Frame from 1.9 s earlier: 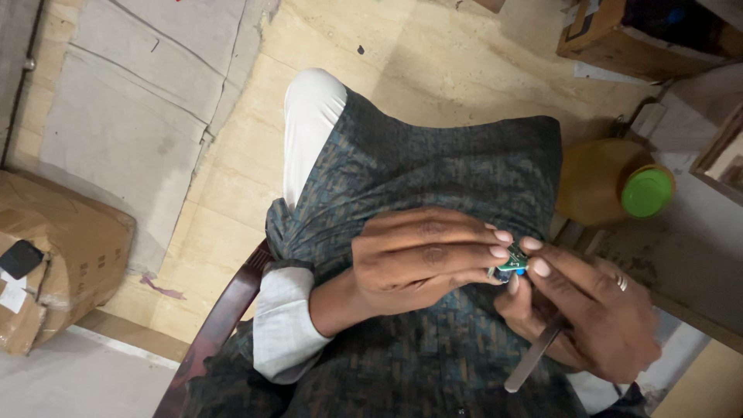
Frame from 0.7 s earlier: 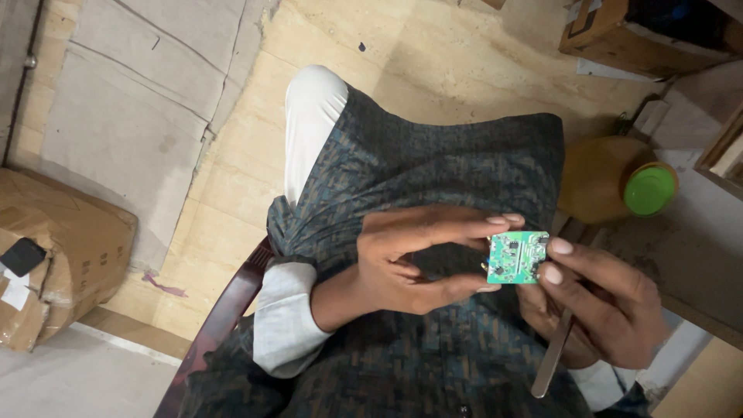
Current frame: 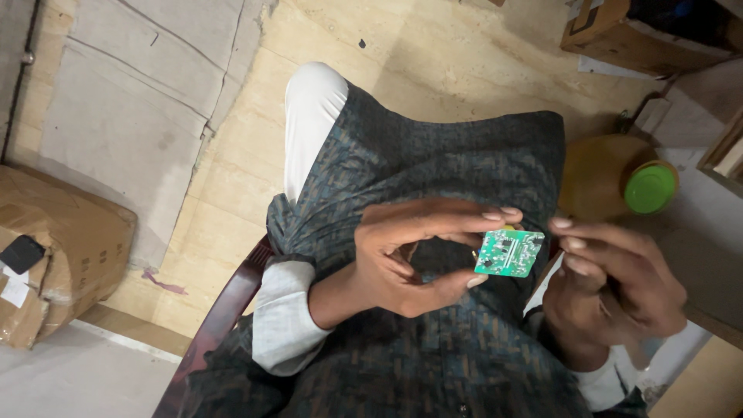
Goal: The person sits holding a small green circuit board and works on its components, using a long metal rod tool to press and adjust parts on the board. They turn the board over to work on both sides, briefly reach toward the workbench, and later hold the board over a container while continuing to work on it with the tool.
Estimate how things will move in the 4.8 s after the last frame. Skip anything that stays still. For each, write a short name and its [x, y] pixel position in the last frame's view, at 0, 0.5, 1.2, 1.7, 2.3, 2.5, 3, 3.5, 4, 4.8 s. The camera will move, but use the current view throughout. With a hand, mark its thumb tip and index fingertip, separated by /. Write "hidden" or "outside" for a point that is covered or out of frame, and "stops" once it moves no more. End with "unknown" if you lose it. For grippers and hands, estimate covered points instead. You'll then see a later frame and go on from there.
small green circuit board: [509, 252] [506, 253] [496, 231] [501, 223] [518, 233] [521, 239] [505, 249] [515, 270] [515, 278] [513, 270]
long metal tweezers: [621, 325] [637, 330] [631, 301] [593, 294] [626, 274] [642, 261] [601, 329] [598, 353] [628, 321] [624, 333]
left hand: [481, 271]/[495, 217] [472, 271]/[488, 215] [464, 246]/[486, 195] [467, 208]/[507, 199] [479, 231]/[505, 233] [482, 236]/[510, 234] [480, 263]/[500, 216] [483, 286]/[502, 231] [475, 287]/[502, 241] [480, 283]/[502, 231]
right hand: [579, 259]/[580, 249] [599, 280]/[585, 268] [535, 245]/[560, 246] [503, 237]/[538, 217] [536, 249]/[555, 223] [537, 252]/[554, 232] [506, 271]/[538, 253] [521, 292]/[579, 275] [549, 265]/[568, 247] [574, 282]/[589, 279]

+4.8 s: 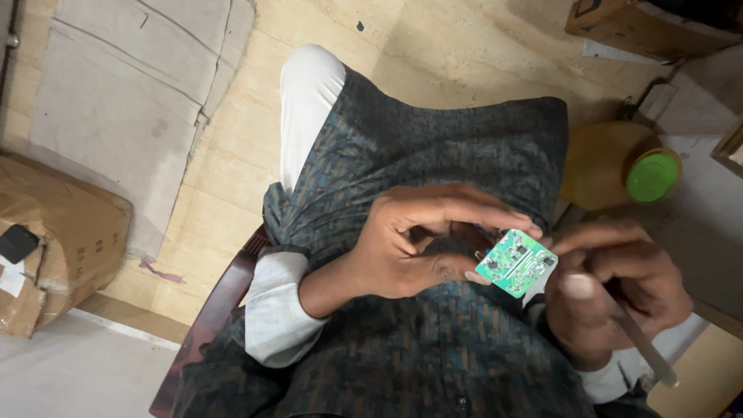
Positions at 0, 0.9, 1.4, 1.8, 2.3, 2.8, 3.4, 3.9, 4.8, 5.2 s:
small green circuit board: [517, 264] [512, 225] [515, 211] [511, 216] [509, 217] [517, 224] [500, 236] [504, 248] [498, 237] [501, 237]
long metal tweezers: [629, 327] [604, 284] [588, 243] [597, 235] [591, 239] [584, 231] [623, 276] [610, 322] [572, 312] [577, 315]
left hand: [482, 276]/[506, 223] [490, 233]/[488, 199] [493, 229]/[484, 200] [490, 229]/[482, 207] [491, 227]/[485, 202] [500, 228]/[487, 210] [486, 238]/[491, 207] [484, 238]/[501, 207] [479, 225]/[484, 219] [479, 232]/[486, 220]
right hand: [579, 275]/[594, 272] [544, 242]/[532, 224] [520, 225]/[525, 207] [522, 233]/[521, 216] [521, 234]/[520, 215] [518, 237]/[512, 213] [528, 246]/[548, 212] [500, 283]/[534, 254] [482, 269]/[532, 235] [499, 268]/[576, 232]

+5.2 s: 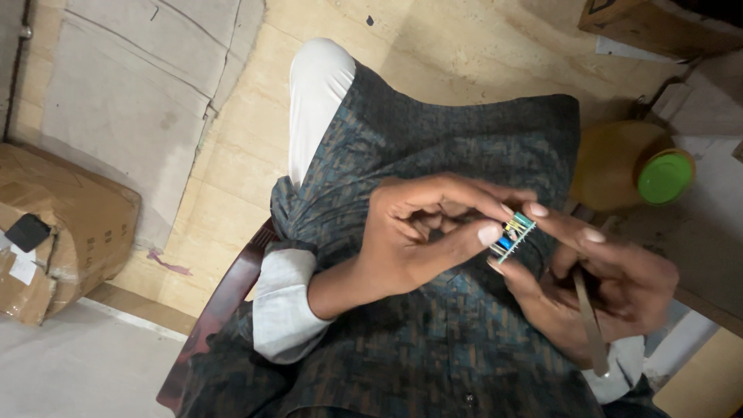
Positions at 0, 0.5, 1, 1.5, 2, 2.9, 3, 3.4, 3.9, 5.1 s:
small green circuit board: [511, 236] [506, 235] [515, 229] [513, 230] [517, 222] [533, 226] [532, 225] [531, 220] [536, 222] [539, 204]
long metal tweezers: [587, 316] [589, 312] [573, 315] [562, 317] [589, 302] [606, 305] [607, 305] [613, 289] [621, 288] [582, 297]
left hand: [489, 230]/[497, 218] [492, 222]/[494, 214] [494, 215]/[498, 210] [493, 209]/[499, 205] [489, 220]/[496, 201] [500, 235]/[499, 225] [501, 235]/[500, 224] [503, 235]/[503, 223] [511, 247]/[511, 224] [516, 238]/[511, 211]
right hand: [508, 267]/[588, 232] [503, 262]/[594, 218] [512, 259]/[617, 222] [503, 265]/[621, 227] [517, 250]/[618, 201] [530, 251]/[630, 212] [533, 252]/[629, 210] [532, 244]/[615, 196] [538, 244]/[618, 195] [523, 237]/[627, 211]

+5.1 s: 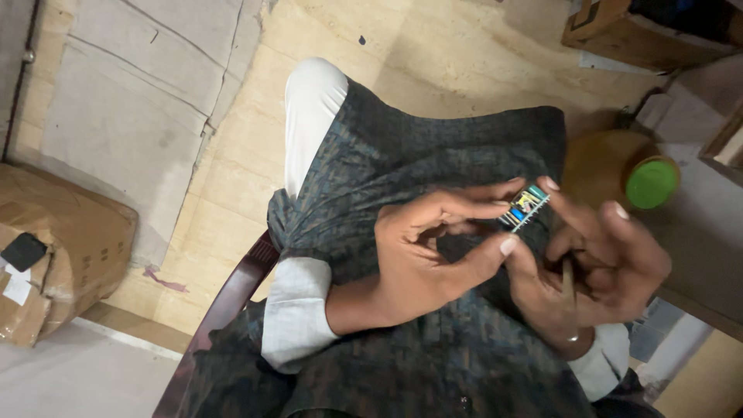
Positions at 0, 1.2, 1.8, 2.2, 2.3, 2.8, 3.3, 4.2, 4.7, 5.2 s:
small green circuit board: [524, 208] [487, 218] [529, 155] [532, 142] [531, 144] [495, 165] [525, 137] [581, 153] [549, 185] [575, 188]
long metal tweezers: [569, 296] outside outside stops
left hand: [503, 241]/[497, 215] [470, 201]/[484, 191] [513, 135]/[528, 124] [517, 117]/[523, 106] [507, 125]/[517, 109] [472, 154]/[491, 142] [497, 129]/[509, 121] [575, 122]/[586, 120] [536, 161]/[553, 152] [561, 182]/[574, 152]
right hand: [511, 240]/[606, 212] outside outside outside outside outside outside unknown

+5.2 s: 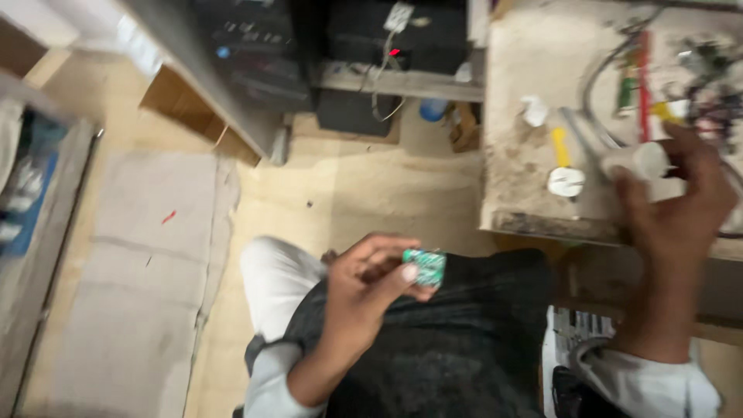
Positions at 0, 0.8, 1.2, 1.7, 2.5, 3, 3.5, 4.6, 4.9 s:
small green circuit board: [425, 267] [434, 255] [448, 270] [448, 285] [434, 292] [413, 241] [365, 219] [295, 300] [316, 309]
long metal tweezers: [604, 137] [604, 137] [604, 137] [604, 137] [593, 130] hidden hidden [463, 223] [453, 253]
white plastic charger shell: [636, 161] [623, 175] [623, 175] [623, 175] [623, 175] hidden hidden hidden hidden
left hand: [411, 268]/[415, 245] [423, 265]/[418, 239] [438, 281]/[433, 259] [444, 303]/[437, 277] [427, 311]/[430, 263] [404, 263]/[402, 228] [354, 243]/[357, 215] [273, 324]/[301, 276] [294, 331]/[319, 285]
right hand: [611, 174]/[657, 136] [589, 334]/[597, 313] [539, 296]/[548, 285] [464, 293]/[478, 277] [610, 136]/[615, 120] unknown

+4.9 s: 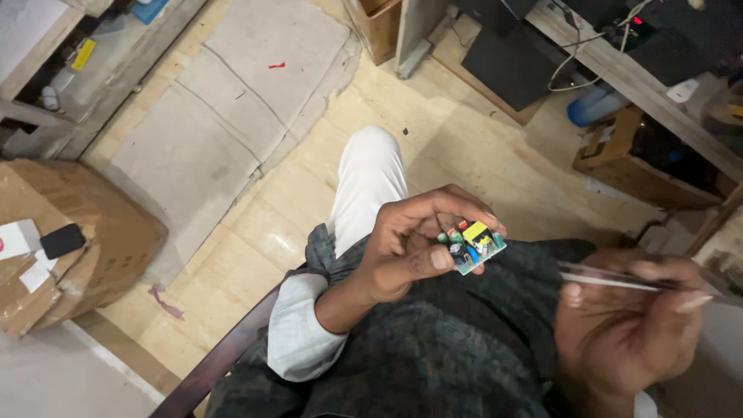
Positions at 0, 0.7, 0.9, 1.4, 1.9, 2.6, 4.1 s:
small green circuit board: [472, 246] [491, 261] [496, 263] [498, 270] [500, 268] [503, 274] [477, 275]
long metal tweezers: [644, 283] [625, 333] [627, 337] [626, 358] [604, 368] [623, 362] hidden
left hand: [445, 253]/[481, 223] [471, 274]/[498, 238] [478, 278]/[503, 242] [483, 288]/[504, 247] [484, 282]/[505, 245] [485, 286]/[508, 250] [472, 291]/[488, 252]
right hand: [690, 304]/[645, 280] [580, 306]/[605, 304] [580, 303]/[594, 308] [583, 314]/[596, 314] [563, 314]/[578, 318] [582, 324]/[595, 320] [574, 310]/[546, 308]

